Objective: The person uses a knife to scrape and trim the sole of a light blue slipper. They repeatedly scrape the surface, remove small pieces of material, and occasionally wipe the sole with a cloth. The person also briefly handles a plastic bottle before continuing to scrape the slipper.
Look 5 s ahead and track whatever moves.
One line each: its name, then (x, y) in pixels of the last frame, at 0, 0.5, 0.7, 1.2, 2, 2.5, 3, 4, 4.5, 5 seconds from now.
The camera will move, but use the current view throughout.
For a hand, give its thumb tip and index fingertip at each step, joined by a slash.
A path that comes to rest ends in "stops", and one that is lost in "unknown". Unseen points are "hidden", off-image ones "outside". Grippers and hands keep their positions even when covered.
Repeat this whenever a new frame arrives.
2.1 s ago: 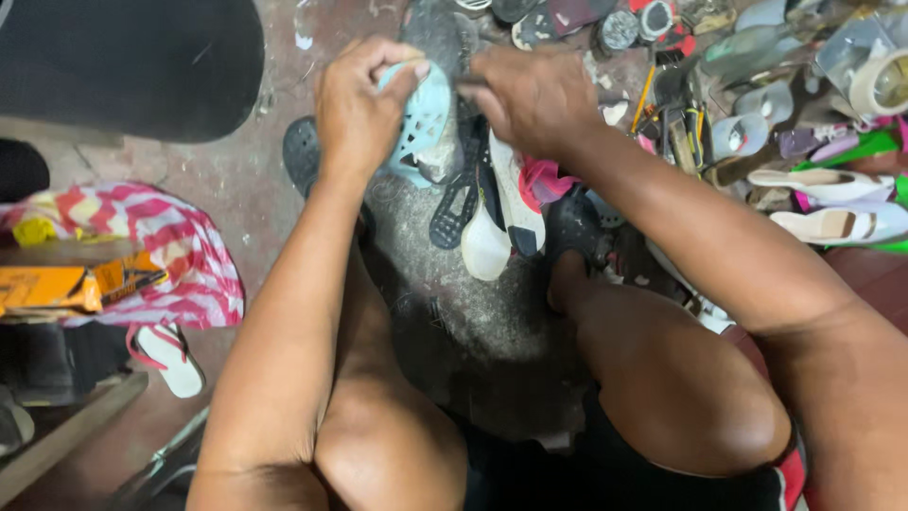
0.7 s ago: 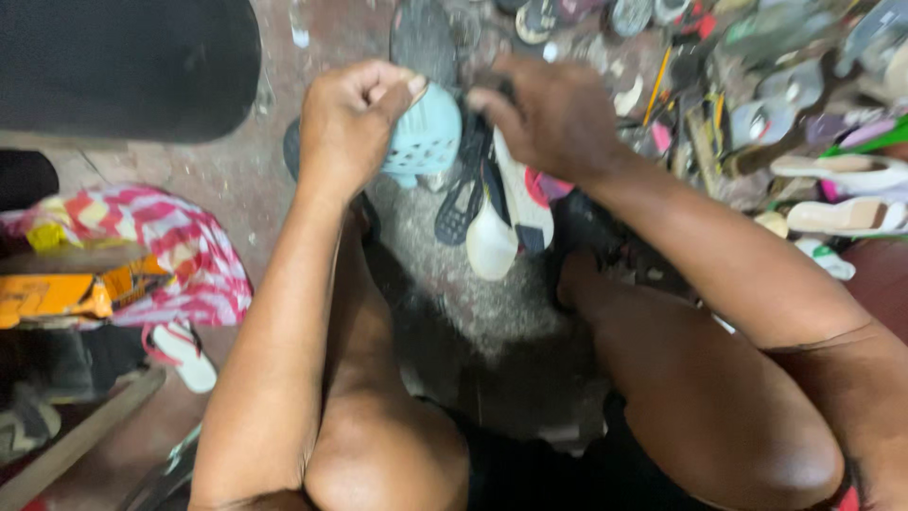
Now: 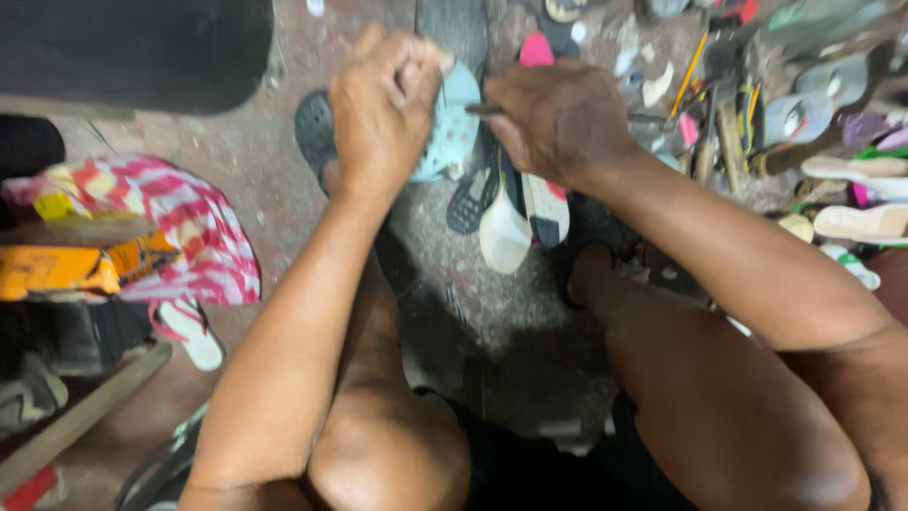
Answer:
light blue perforated slipper sole: (448, 125) (436, 136) (446, 131) (440, 126) (441, 128) (440, 130) (444, 133) (464, 126) stops
dark metal scissors: (497, 109) (530, 85) (525, 91) (530, 98) (500, 95) (493, 102) (496, 118) (544, 92) (516, 80) (510, 104)
left hand: (441, 60)/(431, 66) (439, 67)/(435, 61) (447, 78)/(440, 69) (436, 77)/(423, 73) (437, 72)/(422, 78) (439, 78)/(422, 80) (432, 78)/(426, 79) (441, 100)/(428, 114) (447, 65)/(418, 107) (454, 65)/(418, 95)
right hand: (484, 117)/(499, 90) (492, 106)/(527, 105) (488, 105)/(508, 105) (492, 101)/(518, 107) (481, 116)/(498, 90) (481, 125)/(492, 96) (481, 129)/(497, 103) (502, 117)/(531, 91) (505, 98)/(521, 72) (498, 118)/(515, 104)

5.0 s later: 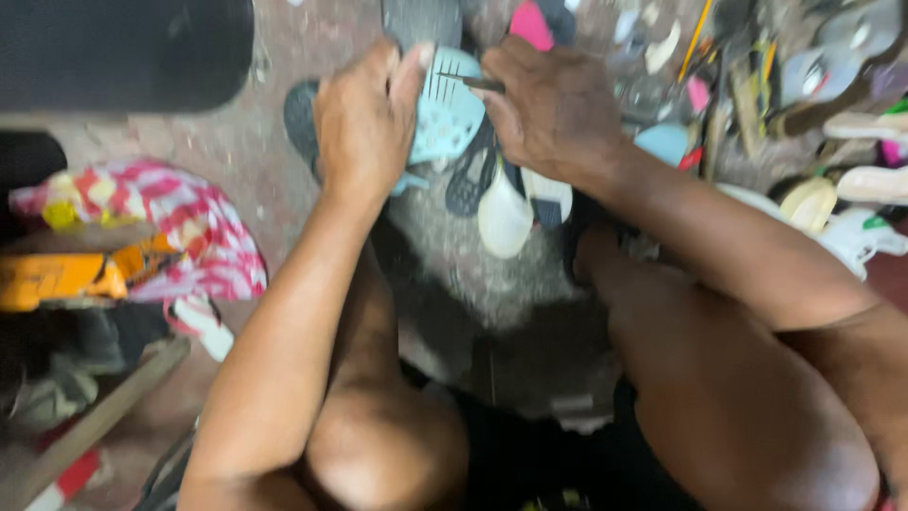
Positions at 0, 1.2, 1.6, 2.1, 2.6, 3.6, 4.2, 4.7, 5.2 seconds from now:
light blue perforated slipper sole: (445, 116) (429, 105) (400, 58) (409, 53) (406, 51) (412, 58) (403, 39) (410, 47) (423, 56)
dark metal scissors: (491, 85) (511, 111) (520, 81) (491, 101) (473, 79) (490, 146) (482, 102) (507, 80) (484, 107)
left hand: (426, 49)/(392, 84) (373, 80)/(402, 134) (400, 59)/(378, 74) (401, 47)/(369, 68) (401, 52)/(369, 70) (412, 55)/(374, 69) (415, 57)/(388, 78) (416, 101)/(393, 94) (397, 35)/(395, 51)
right hand: (479, 102)/(496, 85) (474, 106)/(489, 106) (486, 105)/(522, 87) (485, 109)/(493, 83) (467, 113)/(479, 90) (496, 158)/(505, 130) (473, 118)/(487, 90) (473, 118)/(504, 95) (463, 121)/(489, 106)

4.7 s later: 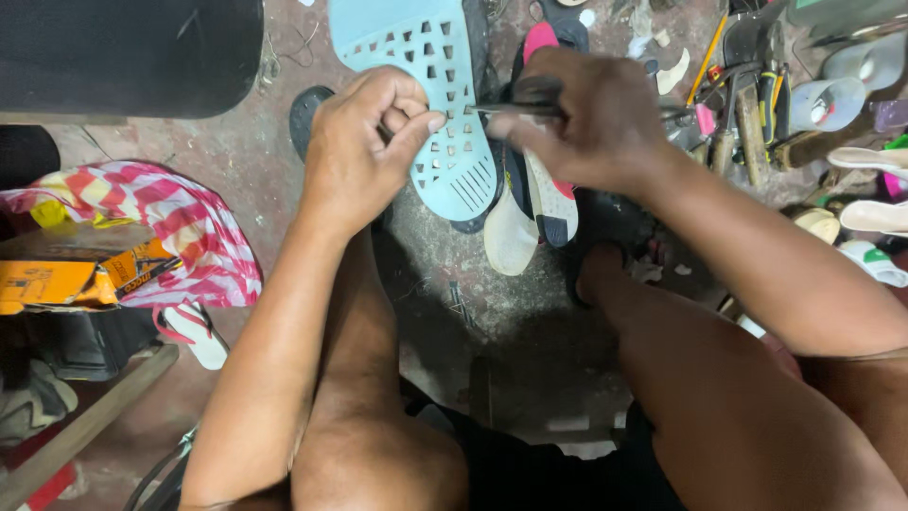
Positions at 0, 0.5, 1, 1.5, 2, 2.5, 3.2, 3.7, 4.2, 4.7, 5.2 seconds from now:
light blue perforated slipper sole: (434, 65) (444, 73) (453, 84) (455, 75) (453, 97) (451, 92) (457, 99) (463, 84) (454, 84) (452, 84) (450, 93)
dark metal scissors: (531, 102) (506, 128) (507, 122) (512, 77) (488, 121) (501, 139) (495, 121) (521, 99) (505, 95) (489, 99) (472, 92)
left hand: (437, 119)/(414, 111) (419, 51)/(416, 67) (440, 50)/(409, 67) (438, 51)/(411, 61) (435, 51)/(416, 68) (439, 53)/(414, 69) (432, 52)/(419, 77) (415, 45)/(406, 59) (412, 55)/(394, 73) (428, 73)/(399, 98) (419, 56)/(403, 100)
right hand: (494, 139)/(526, 116) (484, 142)/(510, 127) (503, 133)/(510, 107) (505, 103)/(523, 95) (486, 134)/(497, 108) (512, 147)/(528, 120) (482, 147)/(502, 121) (493, 116)/(525, 108) (484, 120)/(511, 108) (472, 117)/(496, 85) (476, 111)/(490, 78)

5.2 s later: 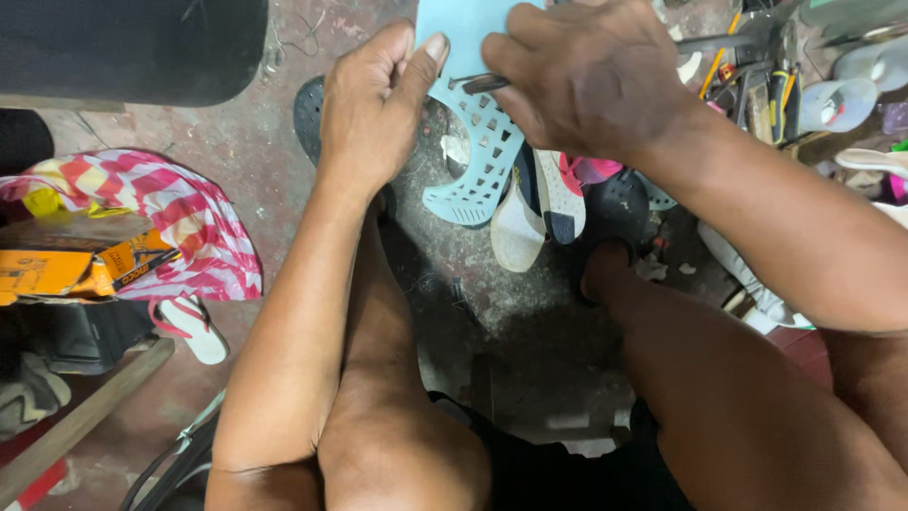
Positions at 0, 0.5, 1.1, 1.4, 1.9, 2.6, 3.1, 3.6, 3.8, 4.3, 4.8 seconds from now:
light blue perforated slipper sole: (468, 82) (464, 85) (469, 87) (474, 71) (480, 68) (478, 53) (476, 48) (473, 42) (471, 45) (467, 47) (468, 61)
dark metal scissors: (491, 82) (481, 89) (503, 112) (537, 88) (537, 84) (516, 82) (516, 89) (518, 91) (516, 102) (506, 81) (499, 98)
left hand: (438, 43)/(419, 89) (443, 45)/(414, 74) (441, 49)/(428, 84) (418, 40)/(436, 67) (441, 38)/(420, 73) (446, 45)/(411, 79) (446, 48)/(410, 86) (446, 41)/(403, 85) (444, 49)/(412, 88) stops
right hand: (493, 102)/(510, 68) (494, 104)/(504, 78) (505, 129)/(509, 93) (504, 100)/(528, 97) (514, 96)/(534, 82) (505, 108)/(513, 77) (516, 114)/(527, 89) (508, 117)/(515, 79) (510, 118)/(528, 95) (498, 101)/(517, 75) (494, 116)/(508, 83)

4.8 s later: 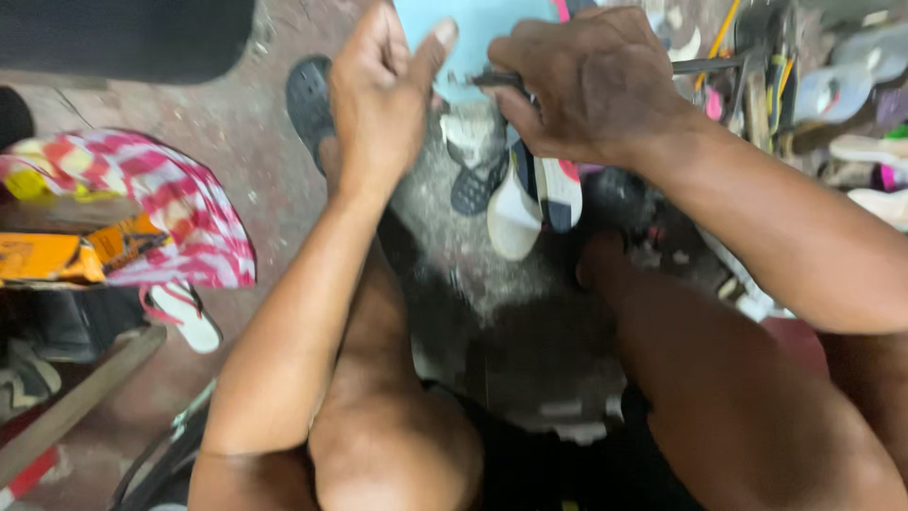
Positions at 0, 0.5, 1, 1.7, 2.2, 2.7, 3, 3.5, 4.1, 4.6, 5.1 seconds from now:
light blue perforated slipper sole: (468, 40) (465, 30) (470, 35) (466, 27) (464, 31) (467, 39) (477, 51) (491, 72) (660, 399) outside outside
dark metal scissors: (499, 80) (493, 66) (490, 80) (492, 82) (482, 75) (497, 81) (550, 71) (659, 87) outside outside outside
left hand: (449, 32)/(407, 71) (441, 31)/(409, 68) (441, 25)/(420, 51) (438, 23)/(418, 56) (438, 24)/(417, 56) (435, 24)/(418, 54) (432, 27)/(416, 55) (421, 26)/(418, 45) (479, 404)/(509, 388) outside/(616, 500) outside
right hand: (494, 98)/(509, 64) (484, 86)/(506, 59) (496, 94)/(510, 72) (489, 98)/(492, 67) (475, 95)/(496, 66) (488, 103)/(496, 75) (511, 93)/(521, 67) (594, 95)/(617, 113) outside outside outside

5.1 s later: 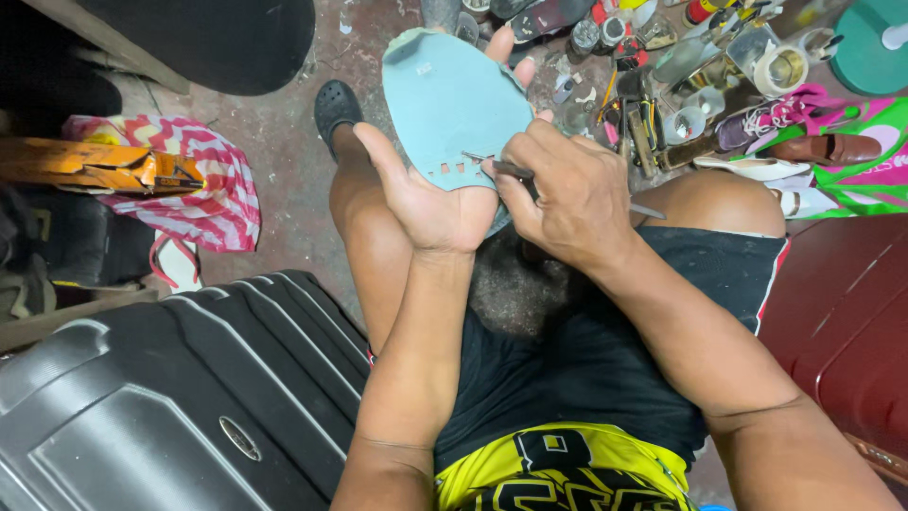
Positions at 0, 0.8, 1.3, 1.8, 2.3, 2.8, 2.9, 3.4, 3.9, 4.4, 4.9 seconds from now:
light blue perforated slipper sole: (457, 119) (441, 117) (426, 116) (427, 118) (413, 121) (411, 124) (412, 124) (434, 127) (442, 125) (442, 129) (425, 126)
dark metal scissors: (516, 172) (512, 158) (488, 174) (492, 167) (487, 167) (490, 166) (488, 169) (479, 185) (486, 175) (540, 145) (581, 134)
left hand: (347, 130)/(440, 41) (361, 125)/(415, 43) (371, 129)/(388, 47) (376, 130)/(388, 47) (366, 138)/(376, 61) (358, 138)/(377, 62) (360, 143)/(377, 63) (355, 149)/(417, 94) (355, 149)/(427, 92) (355, 133)/(419, 52) (325, 127)/(378, 42)
right hand: (491, 171)/(512, 166) (485, 165)/(508, 158) (464, 179)/(484, 169) (469, 176)/(491, 170) (466, 175)/(487, 170) (462, 180)/(478, 168) (460, 179)/(477, 167) (452, 189)/(476, 182) (455, 189)/(478, 177) (504, 136)/(526, 140) (524, 128)/(542, 116)

